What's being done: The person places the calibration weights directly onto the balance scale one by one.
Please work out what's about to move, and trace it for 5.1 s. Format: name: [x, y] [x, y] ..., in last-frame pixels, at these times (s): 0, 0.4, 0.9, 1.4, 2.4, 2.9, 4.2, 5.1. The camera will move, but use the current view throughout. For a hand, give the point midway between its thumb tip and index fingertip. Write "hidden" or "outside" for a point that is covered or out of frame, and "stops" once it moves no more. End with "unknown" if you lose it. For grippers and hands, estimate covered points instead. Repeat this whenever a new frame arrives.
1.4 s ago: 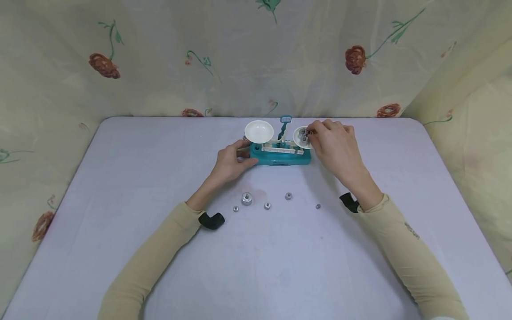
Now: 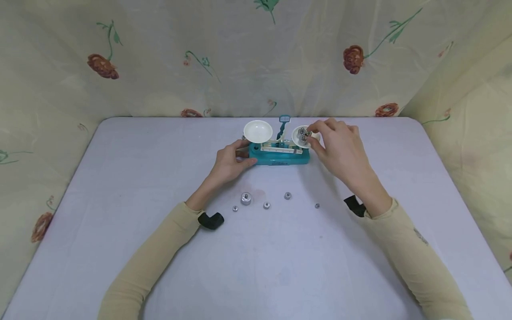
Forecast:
small steel calibration weight: [288, 196] [288, 196] [288, 196] [288, 196] [288, 196] [288, 196] [287, 184] [290, 168]
right hand: [311, 138] [304, 146] [295, 159] [289, 167] [285, 184] [287, 189] [290, 186] [292, 170]

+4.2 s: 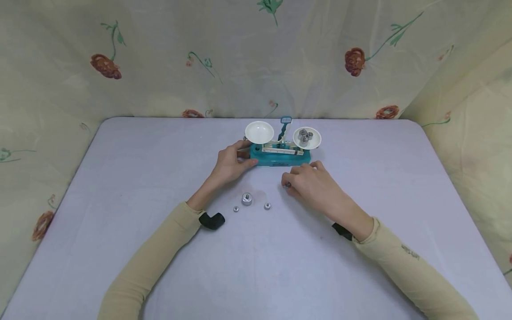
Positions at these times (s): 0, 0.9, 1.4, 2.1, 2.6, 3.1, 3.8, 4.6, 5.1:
small steel calibration weight: [288, 185] [292, 169] [298, 154] [310, 140] stops
right hand: [291, 186] [293, 171] [298, 158] [310, 144] [312, 143] [313, 142] [313, 142] [318, 132] [316, 139]

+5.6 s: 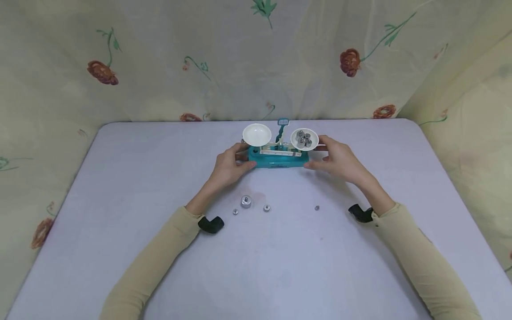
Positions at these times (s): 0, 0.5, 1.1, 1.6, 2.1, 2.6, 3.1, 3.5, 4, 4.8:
left hand: [259, 154] [257, 156] [257, 160] [264, 170] [272, 183] [276, 191] [278, 197] [276, 201] [270, 204] [269, 192]

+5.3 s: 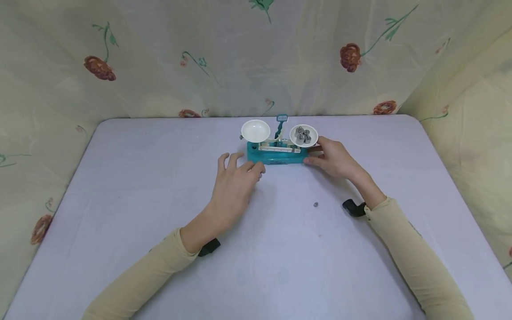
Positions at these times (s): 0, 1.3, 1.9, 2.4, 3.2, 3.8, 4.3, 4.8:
small steel calibration weight: hidden [251, 144] [251, 129] stops
left hand: [263, 176] [259, 150] [260, 133] [262, 129] [263, 129] [263, 129] [264, 130] [270, 137]

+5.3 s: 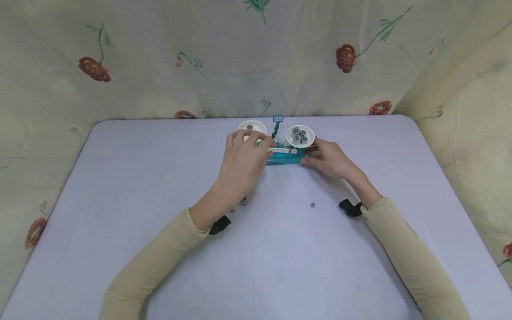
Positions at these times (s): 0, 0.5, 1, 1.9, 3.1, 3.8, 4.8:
left hand: [278, 151] [290, 164] [298, 178] [314, 198] [314, 203] [306, 201] [295, 185]

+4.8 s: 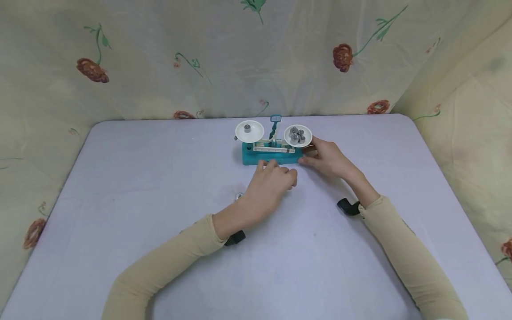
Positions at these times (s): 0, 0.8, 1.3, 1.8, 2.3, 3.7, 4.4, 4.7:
left hand: [293, 184] [276, 159] [261, 141] [254, 137] [253, 137] [253, 142] [257, 169] [256, 174]

